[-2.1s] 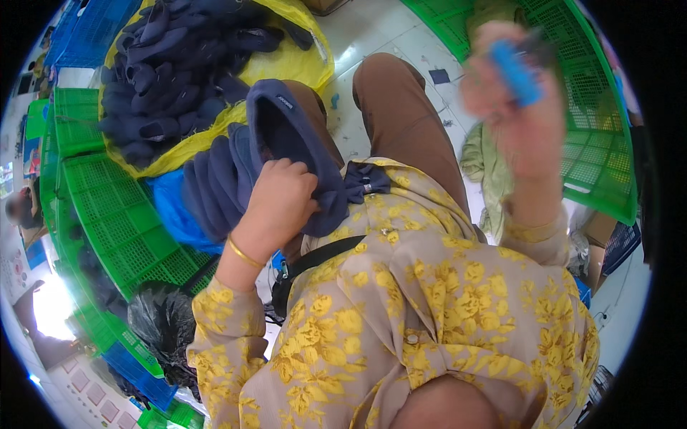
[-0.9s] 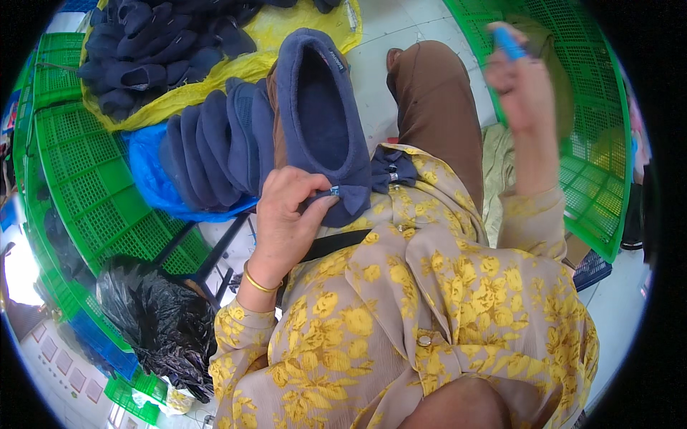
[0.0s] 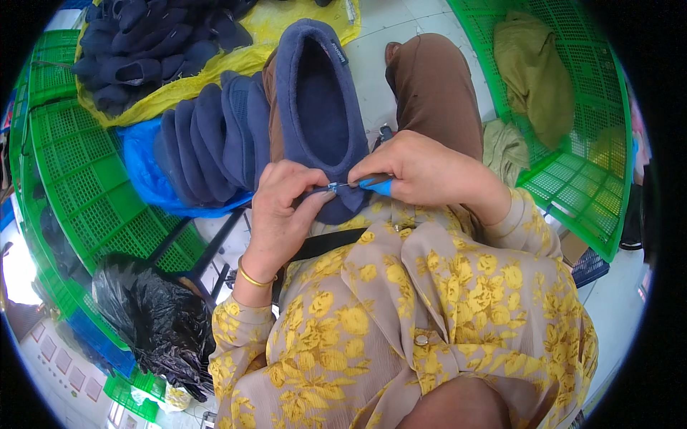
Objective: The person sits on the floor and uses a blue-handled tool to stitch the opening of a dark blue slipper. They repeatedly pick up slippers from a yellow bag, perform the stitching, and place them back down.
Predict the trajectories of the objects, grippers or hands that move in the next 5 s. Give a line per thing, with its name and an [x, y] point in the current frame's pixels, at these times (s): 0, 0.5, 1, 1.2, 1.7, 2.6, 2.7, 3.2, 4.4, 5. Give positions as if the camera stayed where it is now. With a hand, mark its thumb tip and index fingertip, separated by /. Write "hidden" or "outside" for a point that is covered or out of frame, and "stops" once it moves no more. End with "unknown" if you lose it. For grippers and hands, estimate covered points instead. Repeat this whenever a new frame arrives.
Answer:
black thread snips: [377, 175] [373, 170] [369, 171] [370, 173] [351, 192] [383, 173] [382, 172] [360, 174] [339, 178] [366, 190]
right hand: [385, 183]/[353, 180] [369, 182]/[347, 182] [364, 182]/[345, 180] [364, 182]/[352, 174] [353, 194]/[329, 181] [374, 180]/[361, 172] [376, 183]/[359, 174] [369, 176]/[352, 169] [325, 162]/[320, 154] [370, 191]/[354, 182]

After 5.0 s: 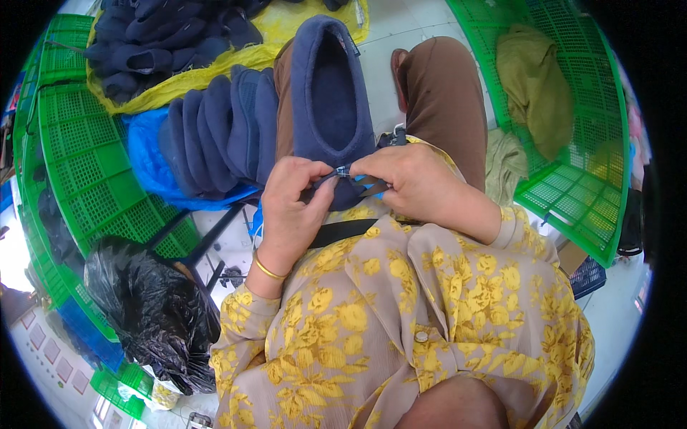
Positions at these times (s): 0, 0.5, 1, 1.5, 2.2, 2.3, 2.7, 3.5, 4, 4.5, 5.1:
dark blue slipper with bow: [332, 112] [332, 112] [331, 111] [331, 107] [336, 106] [336, 105] [335, 105] [354, 77] [378, 109] [361, 134] [373, 143]
black thread snips: [370, 182] [358, 190] [355, 188] [345, 185] [352, 173] [350, 171] [344, 177] [410, 117] [460, 136] [443, 167] [515, 188]
left hand: [330, 181]/[327, 174] [328, 181]/[325, 172] [328, 185]/[323, 177] [331, 186]/[329, 177] [334, 185]/[334, 171] [336, 185]/[336, 171] [337, 187]/[336, 179] [332, 149]/[343, 135] [389, 129]/[374, 124] [366, 80]/[364, 74] [374, 94]/[372, 90]
right hand: [375, 184]/[359, 174] [367, 189]/[364, 178] [369, 193]/[366, 173] [361, 189]/[358, 168] [361, 179]/[351, 158] [365, 180]/[347, 157] [356, 180]/[346, 166] [374, 126]/[367, 122] [435, 135]/[431, 131] [421, 167]/[419, 162] [496, 180]/[498, 176]

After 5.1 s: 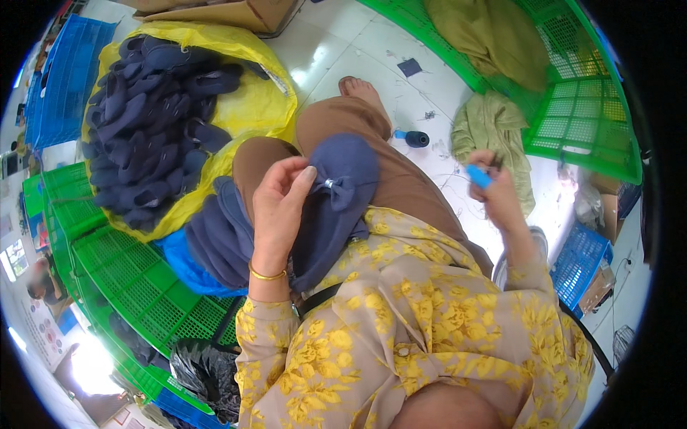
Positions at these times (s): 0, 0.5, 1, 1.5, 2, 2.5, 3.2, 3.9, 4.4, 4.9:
dark blue slipper with bow: [332, 209] [330, 212] [332, 214] [337, 216] [326, 203] [347, 187] [340, 204] stops
black thread snips: [494, 165] [399, 185] [374, 200] [392, 209] [388, 209] [404, 187] [381, 187] [381, 180] [377, 178] [372, 170]
sewing needle with thread: hidden hidden hidden hidden hidden hidden [352, 186] [350, 179] [350, 177] [349, 173]
left hand: [312, 171]/[311, 165] [317, 163]/[317, 171] [312, 162]/[314, 167] [321, 172]/[320, 172] [358, 237]/[366, 219] [348, 194]/[338, 176] [328, 172]/[329, 167] [328, 169]/[331, 164] [333, 167]/[336, 169] [330, 166]/[337, 166]
right hand: [470, 169]/[472, 163] [359, 195]/[351, 203] [360, 216]/[366, 205] [381, 220]/[384, 209] [380, 214]/[384, 204] [380, 193]/[383, 191] [383, 197]/[365, 190] [380, 190]/[363, 181] [377, 188]/[356, 173] [376, 183]/[363, 165]

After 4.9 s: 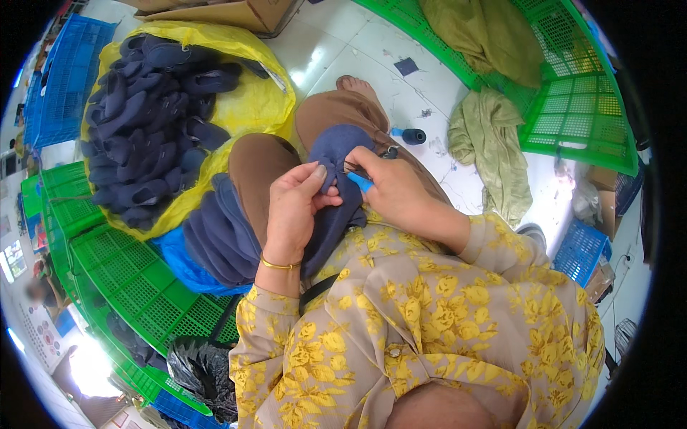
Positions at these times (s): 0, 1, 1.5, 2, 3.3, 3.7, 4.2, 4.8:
dark blue slipper with bow: [334, 202] [338, 199] [338, 186] [342, 179] [331, 190] [336, 188] [338, 186] [330, 203]
black thread snips: [363, 169] [358, 106] [566, 149] [450, 359] [439, 109] [522, 83] [483, 290] [353, 176]
left hand: [321, 167]/[329, 166] [330, 164]/[334, 164] [323, 158]/[323, 160] [337, 171]/[334, 172] [313, 170]/[300, 176] [327, 162]/[308, 170] [335, 181]/[332, 183] [326, 185]/[329, 180]
right hand: [367, 182]/[354, 165] [326, 131]/[319, 112] [621, 206]/[613, 205] [467, 366]/[417, 408] [426, 106]/[422, 105] [521, 74]/[514, 71] [477, 314]/[432, 332] [360, 179]/[344, 173]

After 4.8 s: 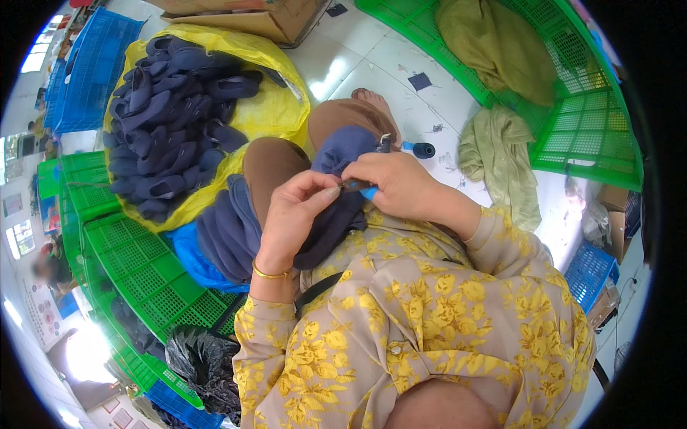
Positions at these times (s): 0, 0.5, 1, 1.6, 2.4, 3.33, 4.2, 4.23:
dark blue slipper with bow: [337, 206] [344, 196] [349, 189] [356, 183] [345, 194] [327, 196] [272, 218] [270, 220]
black thread snips: [361, 182] [402, 122] [461, 121] [528, 98] [363, 172] [388, 166] [358, 138] [359, 137]
left hand: [334, 189]/[337, 185] [337, 180]/[338, 181] [339, 182]/[336, 181] [344, 176]/[349, 169] [335, 173]/[334, 173] [292, 213]/[289, 201] [275, 234]/[264, 229] [275, 232]/[263, 226]
right hand: [367, 186]/[352, 179] [379, 126]/[376, 119] [452, 112]/[449, 111] [520, 86]/[515, 80] [374, 184]/[374, 176] [370, 173]/[366, 159] [361, 141]/[347, 129] [361, 140]/[348, 128]

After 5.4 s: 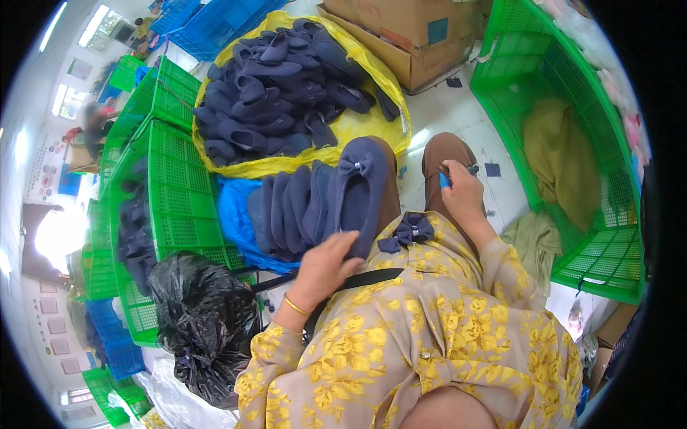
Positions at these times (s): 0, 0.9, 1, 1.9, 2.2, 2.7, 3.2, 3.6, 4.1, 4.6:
dark blue slipper with bow: [357, 199] [83, 240] [91, 263] hidden hidden hidden hidden hidden hidden hidden
black thread snips: [448, 174] [453, 170] [452, 170] [463, 179] [452, 180] [445, 176] [423, 186] [436, 187] stops
left hand: [358, 260]/[353, 235] [123, 229]/[103, 245] [166, 219]/[145, 218] [377, 232]/[375, 210] [374, 233]/[370, 209] [235, 201]/[210, 193] [234, 200]/[194, 184] [378, 223]/[382, 191] [369, 226]/[374, 197] [367, 226]/[372, 202]
right hand: [447, 177]/[445, 164] [452, 171]/[450, 158] [450, 172]/[448, 158] [461, 179]/[461, 167] [452, 180]/[451, 169] [443, 179]/[441, 168] [425, 190]/[418, 177] [435, 190]/[433, 180] stops

